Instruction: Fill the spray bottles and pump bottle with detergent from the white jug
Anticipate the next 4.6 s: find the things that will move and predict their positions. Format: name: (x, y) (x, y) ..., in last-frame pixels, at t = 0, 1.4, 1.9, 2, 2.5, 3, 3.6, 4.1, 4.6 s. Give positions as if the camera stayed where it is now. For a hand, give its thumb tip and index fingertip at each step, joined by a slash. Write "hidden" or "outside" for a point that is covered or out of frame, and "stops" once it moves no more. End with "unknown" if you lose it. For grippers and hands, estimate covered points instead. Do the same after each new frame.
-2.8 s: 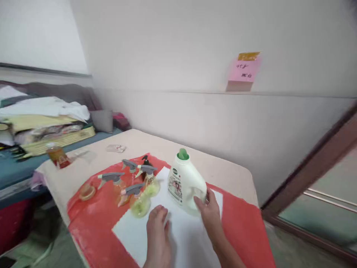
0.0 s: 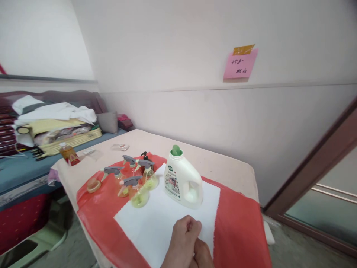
yellow-green clear spray bottle body: (139, 196) (139, 196) (139, 196) (140, 193) (171, 203) (184, 220) (180, 229) (183, 221) (176, 222)
grey trigger spray head with tube: (132, 182) (132, 182) (132, 182) (132, 180) (147, 182) (168, 190) (155, 196) (111, 197) (154, 192)
left hand: (200, 220)/(200, 234) (164, 193)/(174, 212) (142, 189)/(132, 196) (144, 188)/(133, 192) (170, 196)/(164, 190) (189, 214)/(183, 200) (166, 193)/(166, 201) (124, 185)/(130, 190) (164, 192)/(163, 203)
right hand: (183, 241)/(181, 246) (209, 205)/(208, 236) (207, 206)/(203, 230) (206, 206)/(202, 230) (197, 209)/(196, 224) (200, 215)/(194, 206) (192, 219)/(178, 226) (187, 244)/(192, 209) (174, 242)/(184, 213)

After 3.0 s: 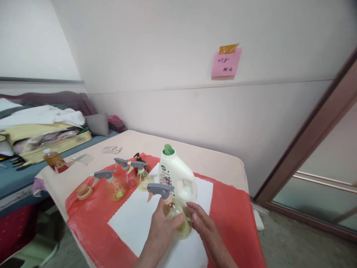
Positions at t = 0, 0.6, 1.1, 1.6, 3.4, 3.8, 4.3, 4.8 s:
white detergent jug: (176, 174) (176, 174) (176, 174) (176, 174) hidden (222, 209) (218, 211) (216, 211)
yellow-green clear spray bottle body: (178, 218) (175, 228) (177, 219) (171, 221) (164, 227) stops
grey trigger spray head with tube: (161, 191) (148, 198) (102, 204) (146, 193) (128, 191) stops
left hand: (182, 212)/(176, 199) (159, 194)/(159, 202) (115, 189)/(122, 194) (157, 193)/(157, 203) (142, 185)/(143, 193) (144, 187)/(145, 195) stops
right hand: (193, 212)/(187, 203) (186, 217)/(173, 225) (182, 242)/(186, 206) (169, 242)/(178, 211) unknown

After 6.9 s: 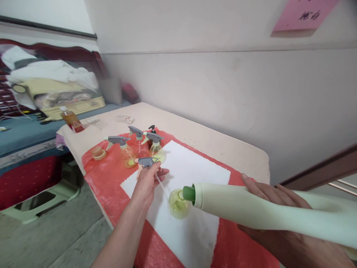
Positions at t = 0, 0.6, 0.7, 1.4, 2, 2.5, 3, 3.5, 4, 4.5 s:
right hand: (246, 208)/(242, 181) (251, 210)/(243, 183) (254, 211)/(243, 184) (261, 212)/(239, 191) (262, 213)/(241, 192) (266, 212)/(238, 193) (262, 212)/(238, 191) (261, 213)/(239, 192) (260, 211)/(240, 190) (264, 214)/(238, 192)

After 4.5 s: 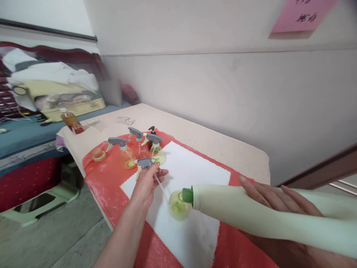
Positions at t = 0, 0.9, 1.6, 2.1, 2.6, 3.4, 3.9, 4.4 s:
right hand: (261, 214)/(236, 193) (266, 214)/(240, 192) (267, 212)/(240, 192) (268, 214)/(241, 194) (267, 215)/(241, 194) (266, 217)/(242, 190) (266, 218)/(243, 189) (265, 220)/(245, 189)

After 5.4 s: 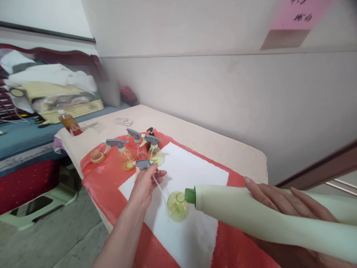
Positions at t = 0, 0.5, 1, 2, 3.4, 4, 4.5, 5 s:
white detergent jug: (272, 222) (271, 222) (272, 222) (270, 222) (271, 222) (271, 222) (234, 188) (214, 170)
right hand: (263, 221)/(247, 191) (263, 222)/(247, 190) (262, 219)/(245, 190) (269, 222)/(240, 194) (265, 219)/(236, 193) (267, 222)/(240, 191) unknown

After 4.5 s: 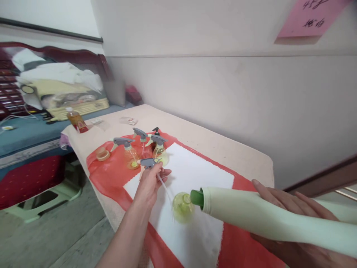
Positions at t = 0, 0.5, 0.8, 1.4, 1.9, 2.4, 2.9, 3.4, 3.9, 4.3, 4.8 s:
white detergent jug: (242, 192) (220, 172) (211, 164) (207, 162) stops
yellow-green clear spray bottle body: (183, 208) (183, 208) (183, 208) (183, 206) (194, 204) (199, 207) (198, 221) (196, 212) (192, 212) (195, 214) (196, 211)
grey trigger spray head with tube: (148, 163) (146, 162) (147, 163) (147, 164) (170, 168) (176, 173) (177, 175) (173, 172) (172, 173) (175, 171) (177, 169)
left hand: (163, 161)/(162, 168) (161, 160)/(161, 167) (161, 160)/(162, 167) (160, 162)/(168, 166) (182, 170)/(188, 177) (190, 176)/(195, 182) (191, 178)/(193, 187) (187, 176)/(189, 184) (185, 175)/(186, 183) (185, 173)/(191, 180) (187, 174)/(190, 177)

